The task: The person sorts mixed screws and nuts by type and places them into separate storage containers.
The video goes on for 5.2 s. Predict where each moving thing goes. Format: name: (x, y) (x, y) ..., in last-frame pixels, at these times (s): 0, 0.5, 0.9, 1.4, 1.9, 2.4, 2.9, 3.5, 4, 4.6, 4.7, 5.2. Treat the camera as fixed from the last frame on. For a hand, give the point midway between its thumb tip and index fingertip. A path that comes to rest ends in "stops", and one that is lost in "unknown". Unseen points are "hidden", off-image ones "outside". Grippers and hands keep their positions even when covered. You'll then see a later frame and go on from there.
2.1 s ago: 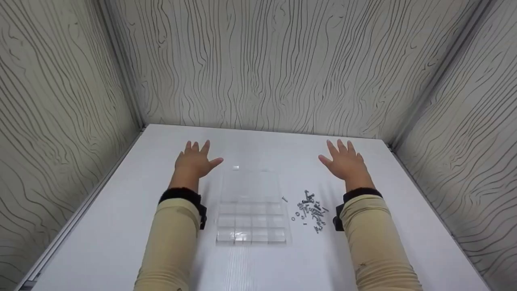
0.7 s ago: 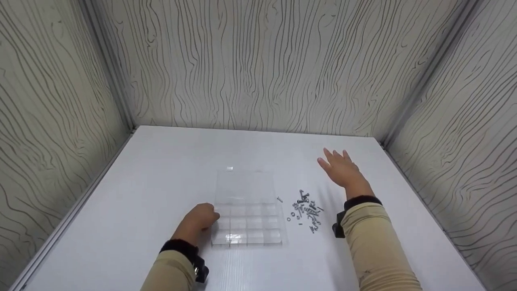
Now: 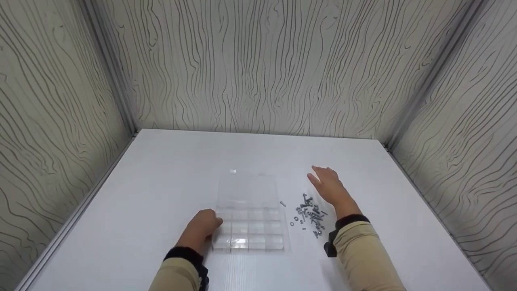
short silver screw: (283, 204) (283, 204) (283, 204) (284, 198) (284, 193) (276, 205) (271, 207) (266, 210) stops
short silver screw: hidden hidden hidden hidden hidden hidden hidden hidden hidden (301, 206) (299, 204) (278, 205)
right hand: (316, 177) (299, 201) (291, 209) (288, 208) (291, 200) (281, 211) (283, 208) (313, 211) (310, 221) (306, 214) (304, 213) (283, 211)

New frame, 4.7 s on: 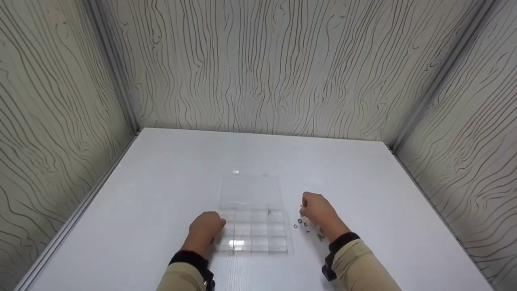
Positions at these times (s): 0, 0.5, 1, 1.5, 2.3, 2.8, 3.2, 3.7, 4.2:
short silver screw: (303, 206) (281, 207) (276, 208) (272, 213) (272, 213) (272, 213) (272, 213) (272, 213) hidden
short silver screw: hidden hidden hidden hidden hidden hidden (291, 204) (279, 212) (272, 213)
right hand: (308, 216) (287, 213) (284, 215) (307, 206) (316, 220) (316, 216) (298, 212) (286, 217) (290, 213)

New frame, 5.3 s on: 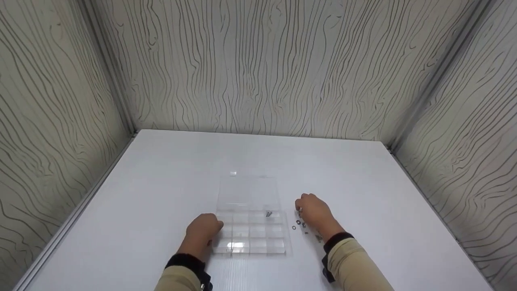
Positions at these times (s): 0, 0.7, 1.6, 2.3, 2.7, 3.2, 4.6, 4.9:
long silver bolt: (307, 199) (307, 199) (307, 199) (307, 199) (307, 199) hidden (276, 210) (274, 216)
right hand: (306, 219) (303, 219) (285, 229) (310, 211) (314, 209) (313, 210) (286, 214) (285, 215)

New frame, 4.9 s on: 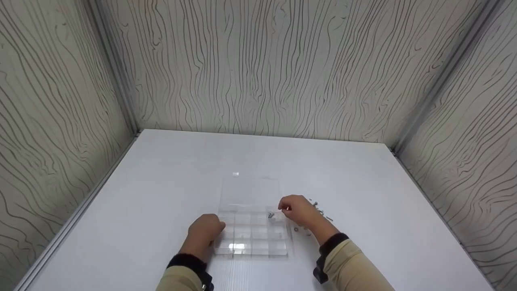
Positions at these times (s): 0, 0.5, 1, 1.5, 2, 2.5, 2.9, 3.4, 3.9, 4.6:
small silver nut: hidden (300, 216) (298, 215) (296, 213) (265, 211) (265, 212) (260, 217) stops
silver hex nut: (300, 224) (300, 224) (300, 224) (300, 224) hidden hidden hidden hidden hidden (287, 214)
right hand: (287, 217) (305, 221) (307, 227) (302, 222) (274, 219) (273, 218) (290, 217) (307, 231) (307, 232) (293, 222)

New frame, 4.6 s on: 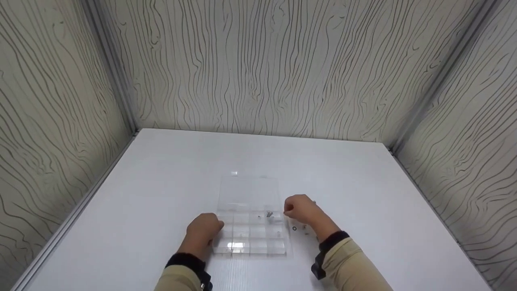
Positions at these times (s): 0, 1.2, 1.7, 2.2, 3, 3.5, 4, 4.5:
right hand: (292, 221) (285, 215) (302, 234) stops

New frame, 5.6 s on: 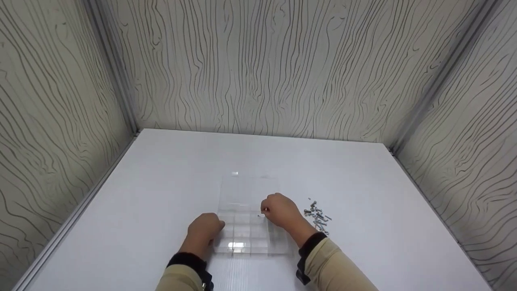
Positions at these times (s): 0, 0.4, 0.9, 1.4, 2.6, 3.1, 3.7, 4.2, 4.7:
small silver screw: hidden hidden (305, 227) hidden (273, 209) (262, 213) stops
right hand: (270, 218) (273, 218) (293, 216) (311, 232) (279, 215) (269, 218) (276, 216) (303, 228) (313, 241)

